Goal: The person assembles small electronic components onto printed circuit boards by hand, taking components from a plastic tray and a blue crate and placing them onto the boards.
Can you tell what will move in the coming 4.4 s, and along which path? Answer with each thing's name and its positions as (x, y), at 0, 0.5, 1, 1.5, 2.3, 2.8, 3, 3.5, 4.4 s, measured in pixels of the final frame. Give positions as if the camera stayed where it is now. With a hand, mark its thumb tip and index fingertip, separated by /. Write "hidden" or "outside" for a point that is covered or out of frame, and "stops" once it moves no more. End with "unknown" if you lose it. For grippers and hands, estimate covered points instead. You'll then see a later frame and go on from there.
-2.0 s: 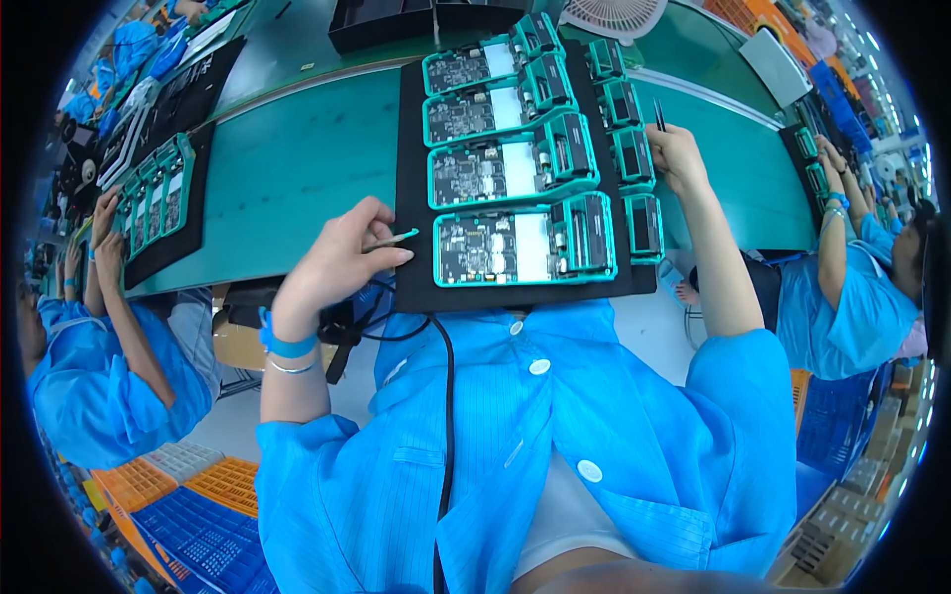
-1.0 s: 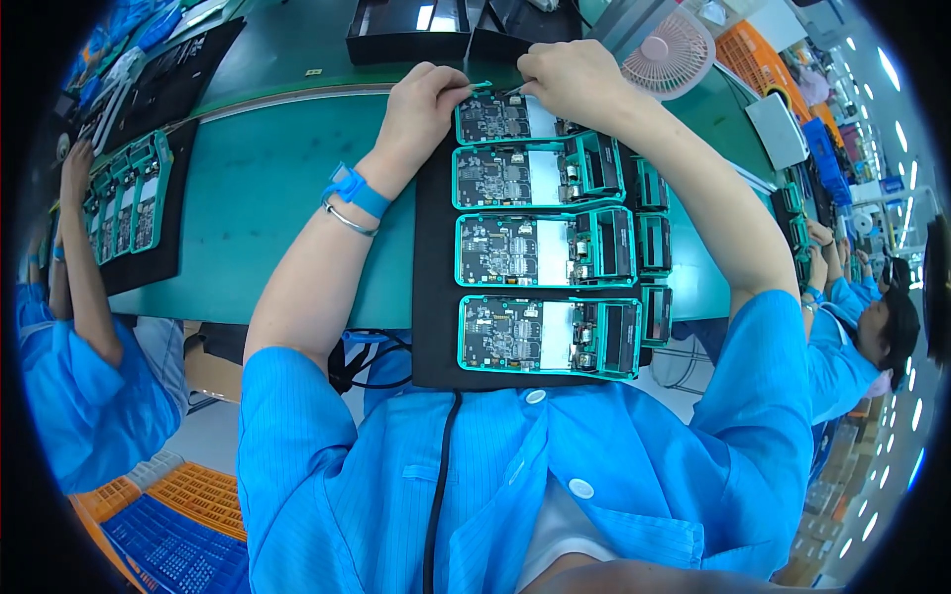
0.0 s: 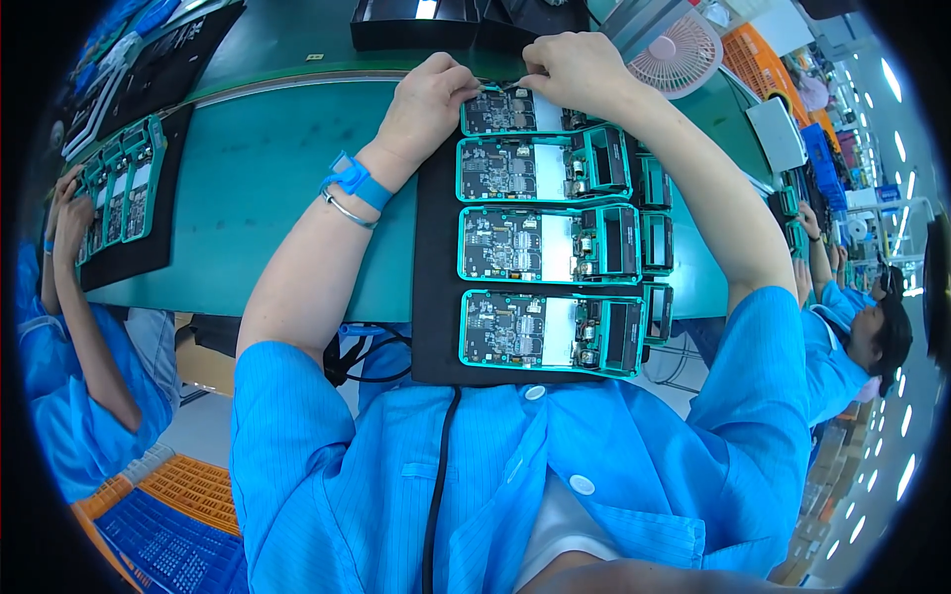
thin teal plastic stick: (486, 88) (488, 86) (489, 87) (477, 105) (491, 133) stops
metal tweezers: (516, 83) (515, 82) (514, 83) (527, 86) (516, 128) stops
left hand: (473, 90)/(471, 85) (475, 88)/(472, 83) (474, 88)/(474, 84) (463, 106)/(464, 100) (471, 135)/(472, 127) (474, 139)/(475, 132) unknown
right hand: (528, 80)/(539, 70) (528, 77)/(535, 67) (529, 77)/(539, 72) (535, 89)/(549, 78) (533, 125)/(547, 112) (533, 122)/(542, 111) (532, 121)/(540, 112) (533, 119)/(542, 114) (527, 125)/(544, 115)

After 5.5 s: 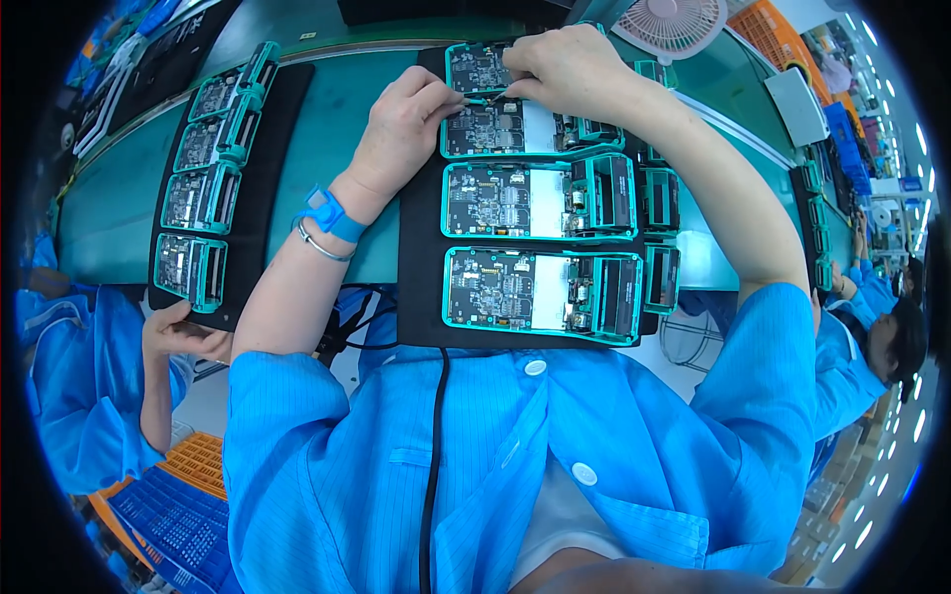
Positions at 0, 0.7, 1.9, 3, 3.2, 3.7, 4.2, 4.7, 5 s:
thin teal plastic stick: (474, 101) (474, 102) (472, 123) (474, 171) (474, 171) (474, 170) (477, 183) (478, 245) (479, 251)
metal tweezers: (501, 95) (500, 96) (508, 101) (501, 163) (502, 164) (502, 164) (506, 164) (511, 243) (507, 247)
left hand: (455, 108)/(454, 101) (456, 108)/(457, 101) (453, 130)/(453, 124) (451, 182)/(455, 174) (450, 182)/(455, 173) (450, 182)/(455, 174) (454, 190)/(456, 185) (454, 254)/(458, 248) (452, 261)/(458, 256)
right hand: (515, 85)/(525, 75) (514, 88)/(524, 81) (523, 97)/(536, 83) (523, 150)/(526, 138) (526, 151)/(525, 137) (530, 148)/(521, 139) (523, 158)/(532, 144) (535, 240)/(548, 219) (534, 244)/(546, 224)

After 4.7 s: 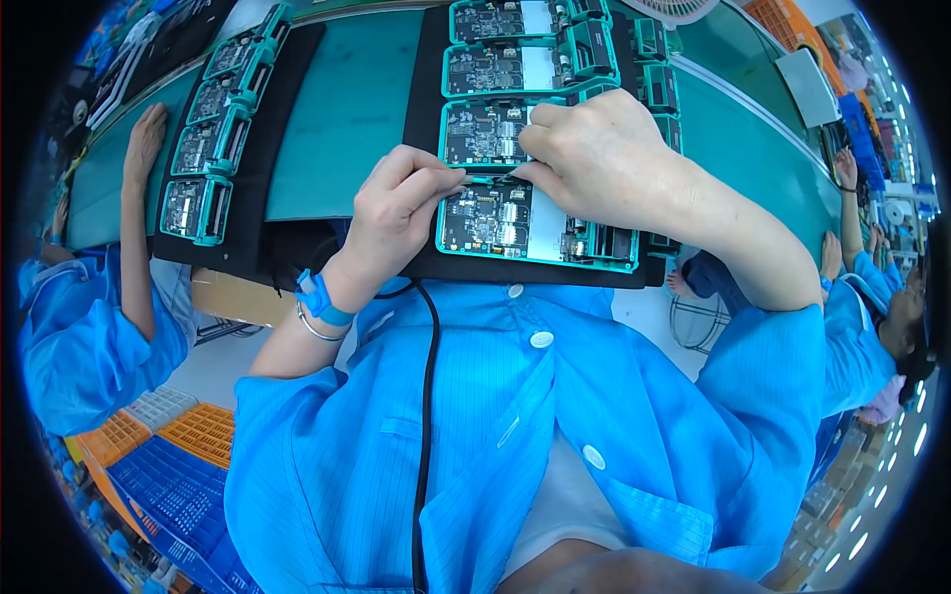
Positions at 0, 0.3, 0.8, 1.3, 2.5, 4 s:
thin teal plastic stick: (475, 180) (476, 186) (476, 187) (476, 187) (370, 94) hidden
metal tweezers: (507, 175) (504, 182) (506, 180) (504, 182) (649, 263) (688, 257)
black tray with four teal circuit board housings: (522, 119) (522, 119) (522, 119) (522, 119) (524, 123) (597, 131)
left hand: (451, 189)/(455, 182) (449, 196)/(455, 190) (448, 197)/(456, 190) (443, 198)/(457, 189) (412, 112)/(409, 101) (425, 43)/(439, 32)
right hand: (531, 171)/(545, 153) (530, 178)/(544, 161) (544, 177)/(529, 154) (542, 179)/(530, 160) (621, 277)/(604, 283) (700, 243)/(714, 239)

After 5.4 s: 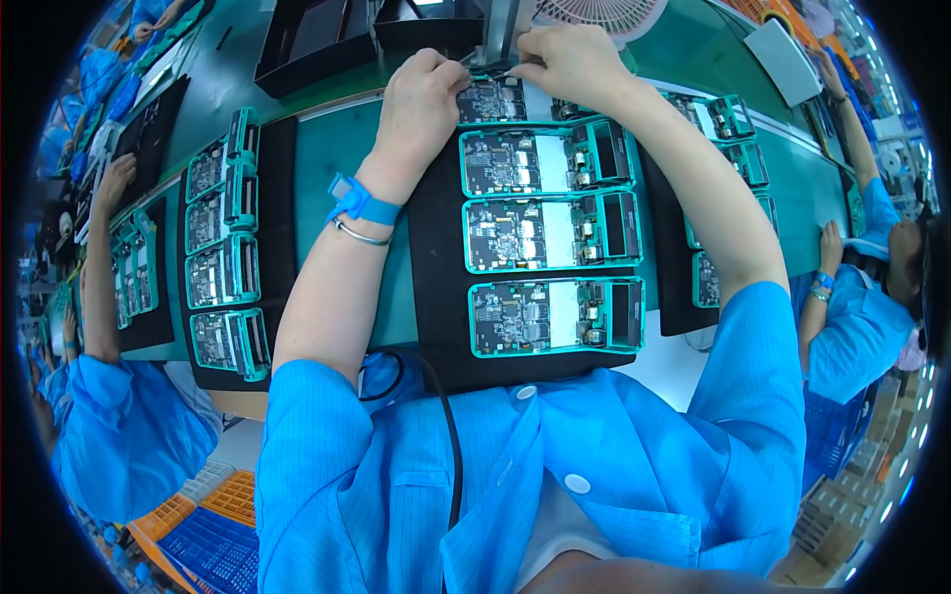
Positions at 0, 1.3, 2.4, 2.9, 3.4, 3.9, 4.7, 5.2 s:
thin teal plastic stick: (477, 79) (478, 75) (491, 136) (489, 134) (491, 135) (494, 136) (495, 140) (500, 185)
metal tweezers: (507, 73) (507, 71) (520, 127) (516, 129) (516, 129) (516, 131) (518, 134) (542, 175)
left hand: (457, 83)/(460, 81) (457, 80)/(461, 76) (471, 139)/(472, 137) (466, 141)/(472, 139) (469, 141)/(473, 140) (472, 143)/(476, 141) (476, 145)/(475, 144) (481, 190)/(482, 184)
right hand: (514, 69)/(535, 59) (520, 67)/(525, 56) (533, 124)/(553, 112) (530, 127)/(544, 115) (532, 126)/(546, 115) (530, 129)/(549, 117) (532, 133)/(552, 125) (551, 174)/(574, 163)

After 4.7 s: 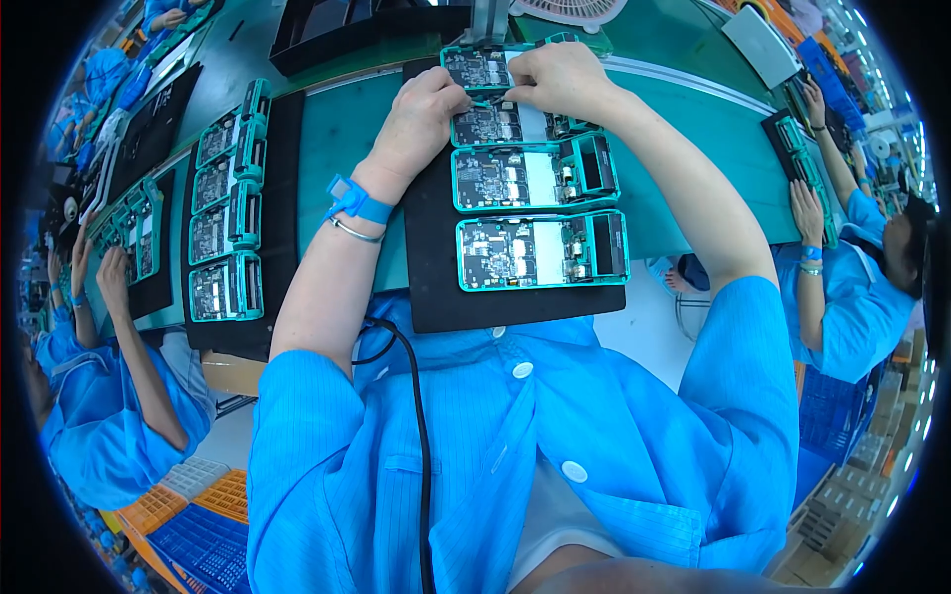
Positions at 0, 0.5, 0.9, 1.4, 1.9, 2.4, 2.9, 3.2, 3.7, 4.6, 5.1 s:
thin teal plastic stick: (478, 102) (481, 136) (487, 150) (488, 153) (488, 153) (489, 155) (488, 196) (496, 215) (496, 220) stops
metal tweezers: (501, 98) (520, 128) (514, 143) (512, 148) (511, 147) (513, 149) (526, 177) (524, 212) stops
left hand: (461, 107)/(461, 106) (464, 142)/(465, 136) (464, 158)/(469, 153) (462, 160)/(470, 158) (463, 161)/(471, 158) (465, 161)/(470, 159) (471, 203)/(475, 197) (472, 226)/(477, 219) (471, 233)/(480, 222) stops
right hand: (513, 96)/(532, 89) (528, 126)/(549, 118) (527, 141)/(547, 131) (521, 146)/(542, 134) (521, 145)/(542, 133) (524, 146)/(540, 133) (537, 176)/(554, 162) (543, 212)/(558, 199) stops

